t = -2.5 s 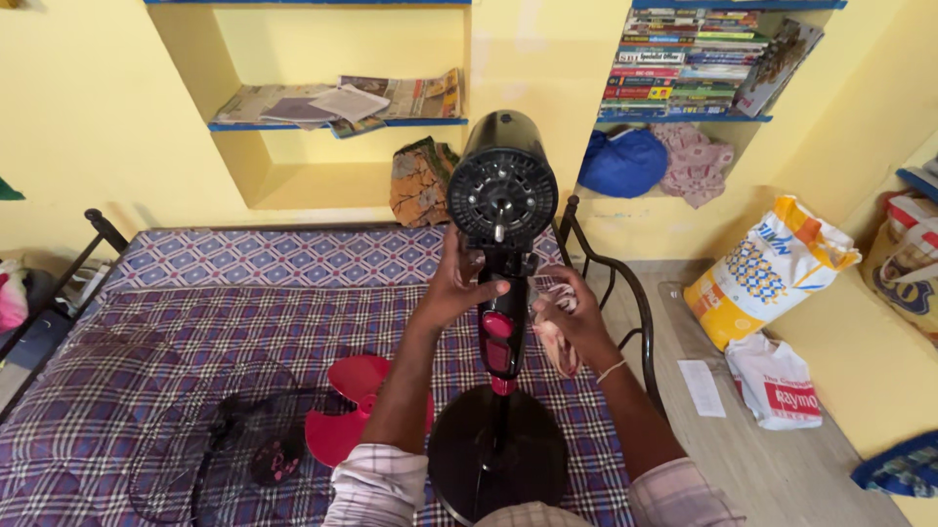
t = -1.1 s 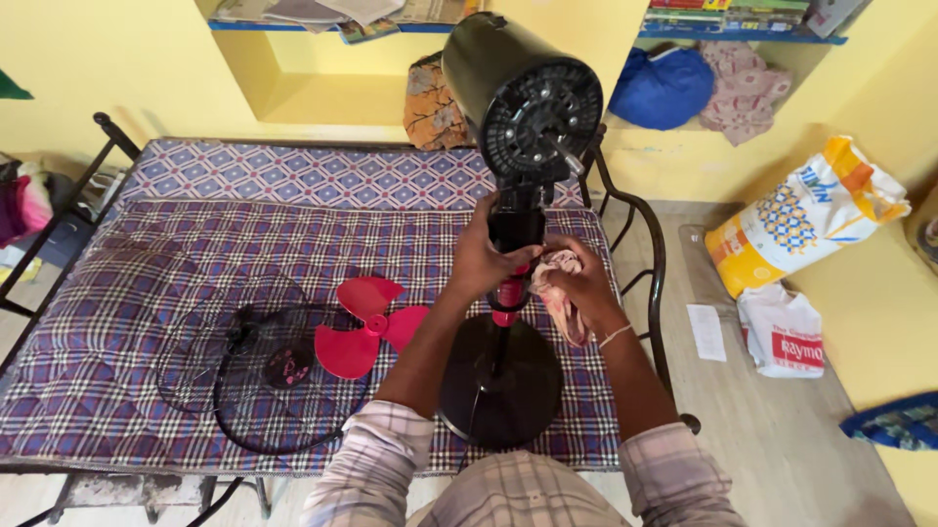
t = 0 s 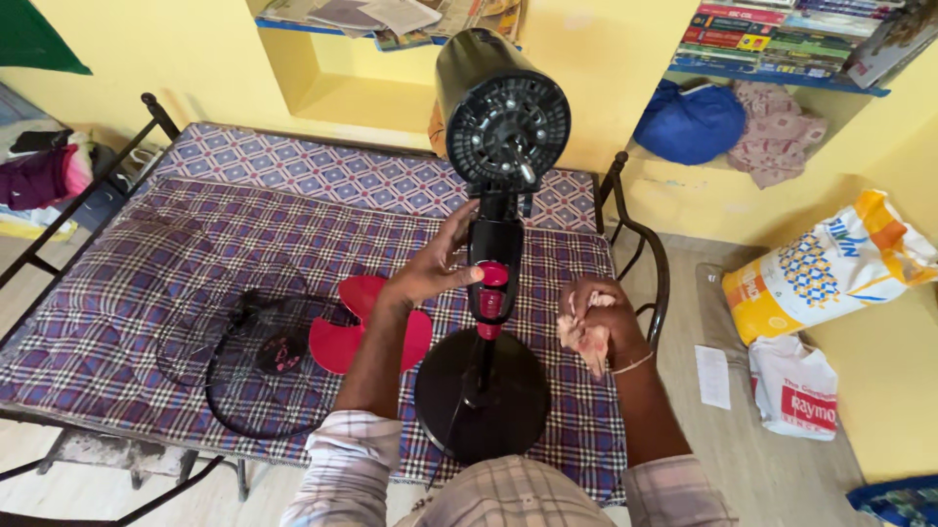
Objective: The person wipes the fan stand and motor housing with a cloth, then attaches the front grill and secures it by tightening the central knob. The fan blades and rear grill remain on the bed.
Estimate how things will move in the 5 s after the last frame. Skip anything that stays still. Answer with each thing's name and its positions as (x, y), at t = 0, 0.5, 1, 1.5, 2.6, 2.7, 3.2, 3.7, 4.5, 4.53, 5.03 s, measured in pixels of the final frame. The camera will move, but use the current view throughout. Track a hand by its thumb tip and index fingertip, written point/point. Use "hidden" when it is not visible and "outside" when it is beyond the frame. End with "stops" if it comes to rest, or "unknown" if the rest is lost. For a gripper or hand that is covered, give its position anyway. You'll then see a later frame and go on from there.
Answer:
pale pink patterned cloth: (583, 334) (522, 353) (611, 330) (438, 305) (392, 388) (393, 388) (396, 432) (419, 437) (400, 383) (404, 384) (419, 366)
black wire fan grill with perforated hub: (242, 312) (242, 312) (242, 312) (242, 312) (242, 312) (242, 312) (211, 304) (207, 306) (300, 325) (312, 328) (378, 352)
left hand: (483, 275)/(474, 202) (379, 227)/(411, 222) (350, 271)/(377, 271) (404, 312)/(436, 299) (292, 387)/(297, 389) (279, 379)/(288, 384) (232, 349)/(251, 348) (234, 352)/(238, 350) (308, 450)/(310, 442) (315, 455)/(317, 446) (371, 510)/(364, 486)
right hand: (584, 325)/(585, 318) (510, 334)/(510, 330) (674, 278)/(651, 305) (432, 321)/(447, 294) (397, 392)/(390, 382) (396, 392)/(391, 381) (400, 433)/(389, 424) (420, 441)/(413, 432) (397, 361)/(411, 364) (399, 365)/(415, 366) (396, 359)/(401, 299)

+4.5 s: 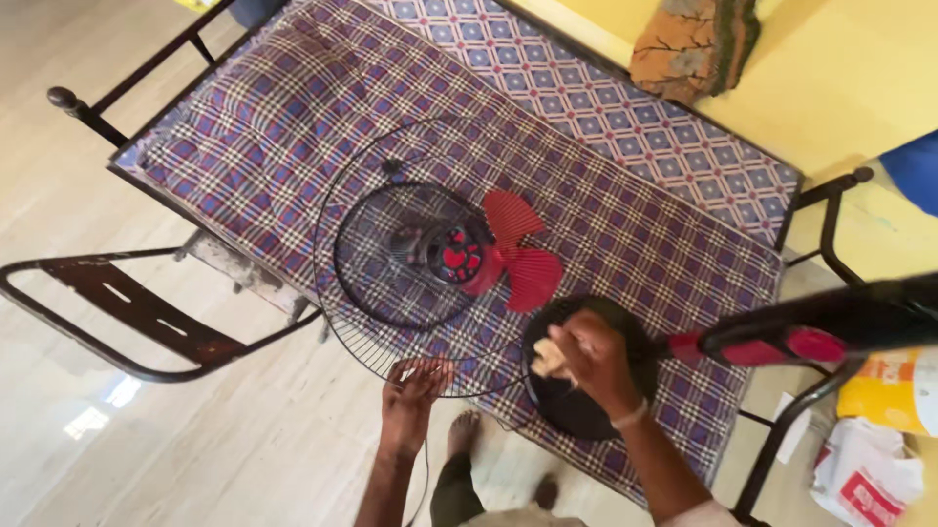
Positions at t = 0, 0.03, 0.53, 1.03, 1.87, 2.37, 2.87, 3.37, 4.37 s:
pale pink patterned cloth: (550, 357) (553, 360) (601, 361) (606, 395) outside outside outside (874, 426) (856, 458)
black wire fan grill with perforated hub: (456, 255) (469, 264) (562, 331) (583, 342) (567, 348) (667, 402) (779, 436) (853, 426) outside
left hand: (422, 375)/(422, 366) (429, 383)/(429, 374) (490, 466)/(486, 441) (485, 466)/(484, 436) (487, 489)/(487, 455) (533, 508)/(535, 469) (606, 525)/(609, 485) (656, 520)/(664, 479) (705, 519)/(722, 450)
right hand: (555, 336)/(565, 343) (556, 340)/(568, 346) (578, 344)/(608, 285) (602, 366)/(613, 327) unknown

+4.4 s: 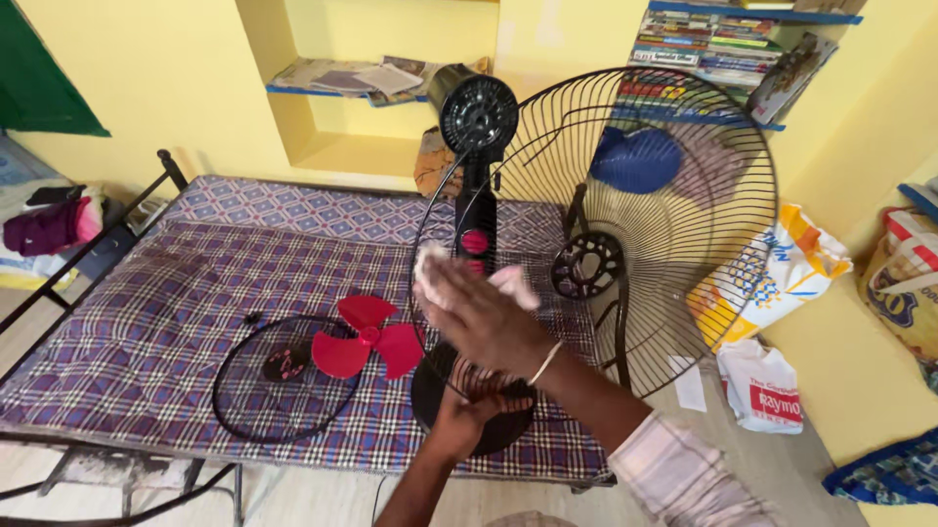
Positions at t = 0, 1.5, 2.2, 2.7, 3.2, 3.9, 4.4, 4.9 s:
pale pink patterned cloth: (466, 278) (550, 208) (582, 301) (578, 227) (494, 194) (710, 268) (597, 321) (805, 282)
black wire fan grill with perforated hub: (588, 265) (659, 281) (583, 210) (571, 213) (581, 224) (598, 227) (566, 205) (612, 252)
left hand: (499, 402)/(486, 348) (526, 383)/(531, 324) (469, 333)/(466, 272) (472, 347)/(463, 272) (472, 365)/(474, 293) (488, 347)/(477, 278) (481, 342)/(464, 273) (482, 346)/(482, 281)
right hand: (451, 303)/(432, 272) (529, 238)/(514, 201) (603, 329)/(591, 319) (558, 272)/(552, 242) (530, 228)/(504, 211) (691, 336)/(689, 279) (608, 345)/(600, 334) (862, 270)/(873, 276)

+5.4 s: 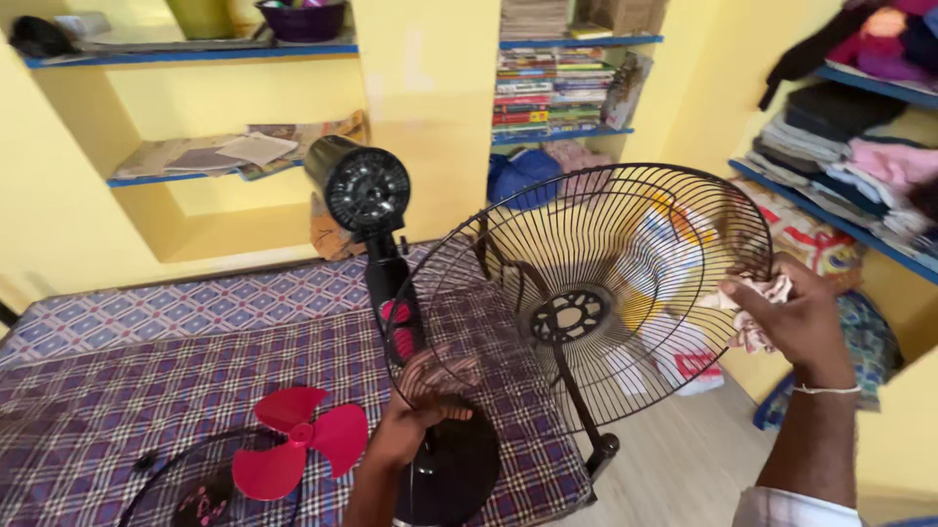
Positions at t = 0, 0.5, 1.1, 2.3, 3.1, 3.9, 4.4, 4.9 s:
pale pink patterned cloth: (752, 306) (840, 345) (710, 385) (575, 305) (569, 252) (639, 236) (698, 335) (673, 362)
black wire fan grill with perforated hub: (567, 316) (637, 312) (650, 350) (633, 348) (634, 353) (589, 302) (601, 307) (571, 312)
left hand: (443, 414)/(441, 349) (475, 337)/(503, 354) (528, 326)/(545, 326) (556, 429)/(543, 371) (549, 448)/(539, 389) (498, 423)/(499, 357) (485, 433)/(477, 365) (443, 444)/(445, 377)
right hand: (730, 287)/(752, 289) (830, 308)/(835, 327) (699, 371)/(702, 388) (587, 315)/(573, 292) (575, 285)/(558, 261) (643, 235)/(635, 214) (707, 323)/(705, 324) (679, 307)/(657, 305)

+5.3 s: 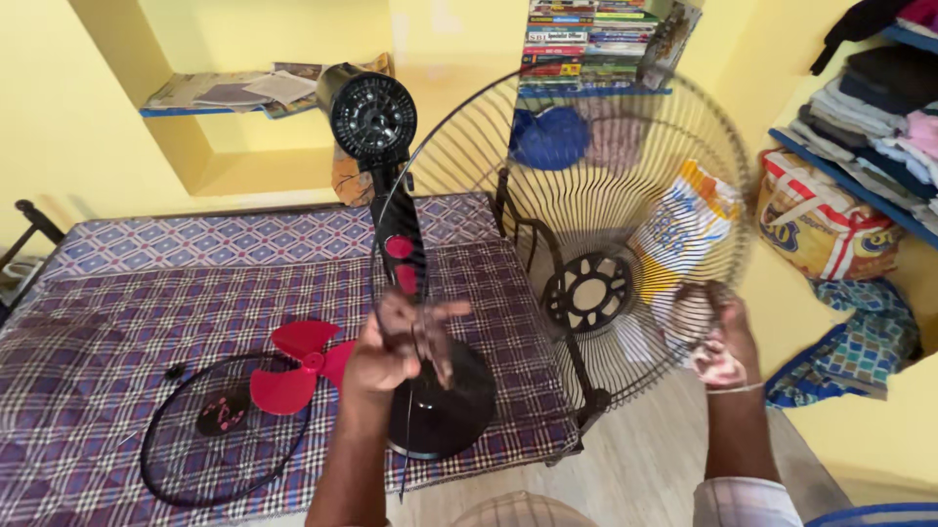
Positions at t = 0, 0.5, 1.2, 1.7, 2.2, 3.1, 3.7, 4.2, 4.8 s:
pale pink patterned cloth: (711, 356) (804, 455) (619, 403) (617, 348) (561, 265) (543, 220) (535, 194) (524, 193) (523, 192)
black wire fan grill with perforated hub: (589, 293) (623, 295) (575, 272) (508, 227) (422, 202) (413, 152) (404, 149) (391, 141) (390, 144)
left hand: (417, 355)/(429, 300) (499, 290)/(504, 262) (453, 346)/(446, 273) (397, 352)/(356, 289) (339, 343)/(282, 295) (317, 287)/(270, 236) (340, 292)/(278, 253) (326, 284)/(267, 243) (329, 281)/(270, 242)
right hand: (731, 294)/(706, 301) (806, 411)/(825, 394) (610, 433)/(605, 422) (623, 344)/(636, 322) (583, 225)/(589, 209) (554, 187)/(585, 159) (544, 158)/(564, 130) (532, 157)/(551, 129) (530, 160)/(551, 132)

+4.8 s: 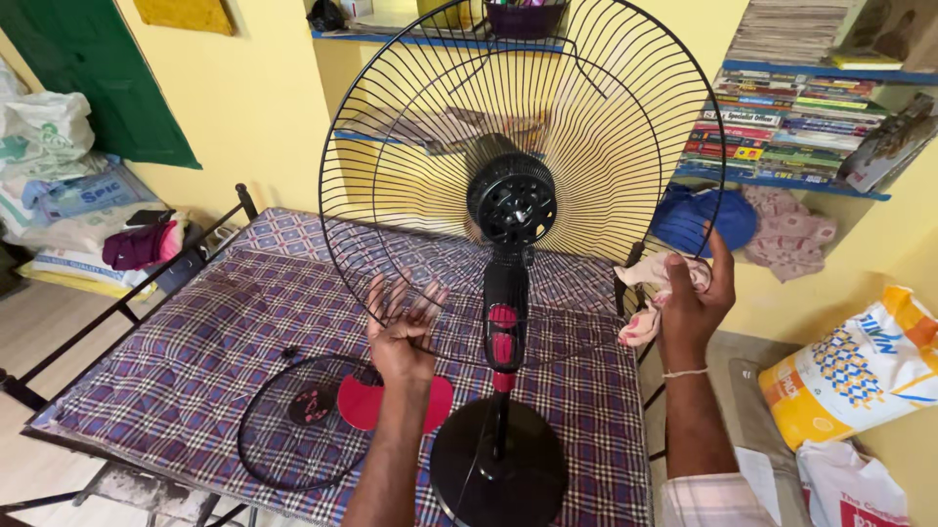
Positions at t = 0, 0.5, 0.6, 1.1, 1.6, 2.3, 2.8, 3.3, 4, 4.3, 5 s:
pale pink patterned cloth: (654, 290) (653, 285) (653, 283) (654, 281) (653, 280) (654, 273) (652, 270) (654, 268) (652, 268) (656, 268) (659, 264)
left hand: (421, 328)/(383, 275) (423, 323)/(387, 268) (424, 320)/(388, 265) (425, 314)/(390, 261) (425, 313)/(390, 260) (427, 311)/(391, 257) (426, 313)/(389, 258) (428, 316)/(393, 263) stops
right hand: (673, 257)/(708, 230) (672, 252)/(705, 223) (673, 251)/(706, 222) (674, 245)/(707, 217) (673, 248)/(706, 221) (674, 242)/(706, 214) (670, 240)/(703, 213) (675, 236)/(704, 206) (673, 237)/(703, 210) (677, 235)/(707, 210) (680, 231)/(710, 208)

